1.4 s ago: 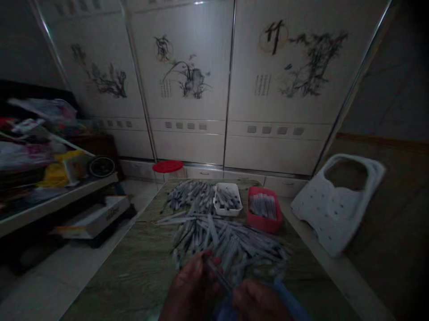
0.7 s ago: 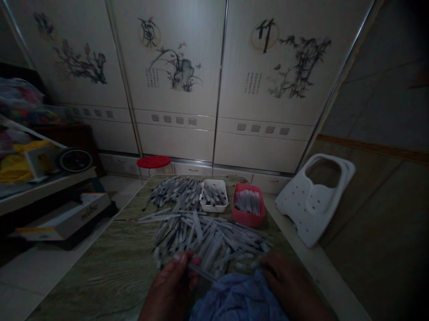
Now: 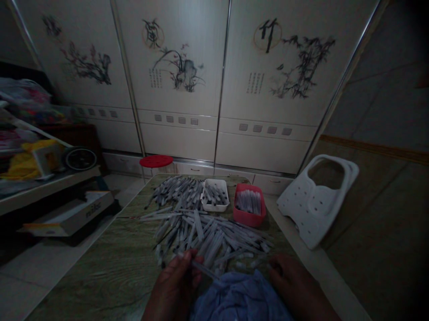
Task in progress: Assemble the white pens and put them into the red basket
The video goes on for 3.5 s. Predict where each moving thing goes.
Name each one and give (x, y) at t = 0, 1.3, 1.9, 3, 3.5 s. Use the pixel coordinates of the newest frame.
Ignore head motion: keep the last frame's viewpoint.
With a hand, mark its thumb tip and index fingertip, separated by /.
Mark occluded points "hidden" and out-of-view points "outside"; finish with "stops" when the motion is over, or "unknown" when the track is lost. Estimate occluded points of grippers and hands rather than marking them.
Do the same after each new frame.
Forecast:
left hand: (194, 255)/(194, 253) (192, 256)/(190, 253) (199, 255)/(197, 258) (201, 259)/(199, 263) (201, 259)/(198, 264)
right hand: (272, 268)/(272, 275) (228, 274)/(233, 279) (223, 275)/(228, 280) (228, 270)/(229, 273) (227, 271)/(228, 275)

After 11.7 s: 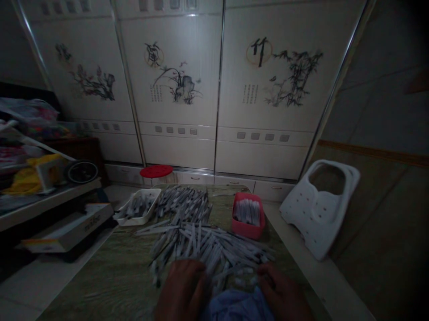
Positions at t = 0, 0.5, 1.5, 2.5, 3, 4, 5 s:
white pen: hidden hidden (236, 275) (267, 245) (269, 247) (266, 248) (252, 257)
left hand: (204, 277)/(207, 273) (207, 286)/(215, 278) (215, 282)/(215, 278) (240, 288)/(237, 288) (226, 276)/(228, 275) (212, 271)/(216, 264) (214, 284)/(219, 281)
right hand: (260, 278)/(255, 279) (251, 319)/(241, 304) (259, 280)/(253, 265) (276, 263)/(274, 271) (279, 262)/(276, 272) (275, 266)/(274, 271) (258, 271)/(256, 275)

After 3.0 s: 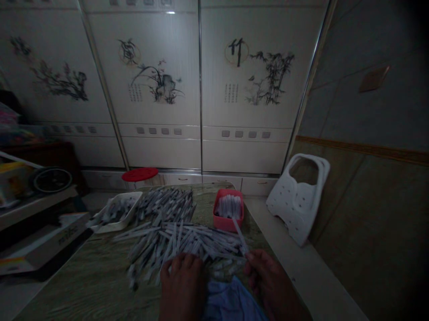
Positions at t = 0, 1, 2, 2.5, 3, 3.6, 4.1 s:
white pen: (241, 238) (240, 240) (225, 250) (225, 264) (222, 284) (198, 295) (196, 300)
thin pen refill: hidden hidden (192, 273) (188, 272) (190, 289) hidden hidden
left hand: (202, 271)/(205, 270) (188, 268)/(194, 261) (186, 280)/(193, 277) (174, 279)/(182, 278) (175, 291)/(180, 295) (178, 280)/(182, 289) (168, 260)/(185, 251)
right hand: (248, 251)/(247, 260) (246, 255)/(247, 260) (229, 262)/(229, 266) (241, 270)/(239, 270) (239, 285)/(239, 287) (219, 300)/(217, 296) (211, 318)/(208, 312)

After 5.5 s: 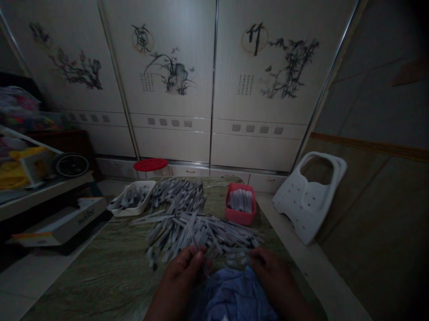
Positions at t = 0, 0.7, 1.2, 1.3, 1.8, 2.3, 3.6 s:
white pen: (200, 255) (199, 261) (199, 263) (199, 263) (198, 261) (195, 259) (192, 264)
right hand: (254, 261)/(249, 259) (250, 264)/(246, 263) (249, 263)/(246, 263) (249, 262)/(246, 263) (258, 258)/(253, 257) (264, 252)/(258, 249) (249, 253)/(241, 250)

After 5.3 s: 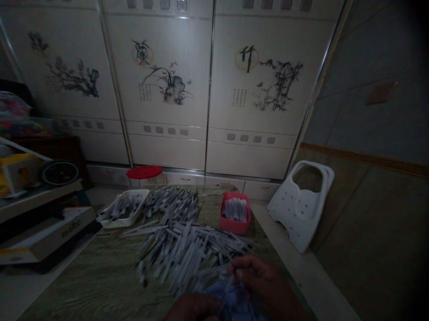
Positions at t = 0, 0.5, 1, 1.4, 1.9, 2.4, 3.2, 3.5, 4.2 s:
white pen: (228, 291) (227, 292) (229, 297) (229, 296) (228, 296) (229, 297) (228, 301) (227, 299) (228, 303)
right hand: (237, 271)/(232, 271) (236, 276)/(232, 275) (238, 279)/(236, 284) (236, 269)/(243, 291) (235, 269)/(238, 288) (236, 271)/(236, 287) (232, 269)/(247, 290) (237, 271)/(236, 289) (235, 270)/(248, 294)

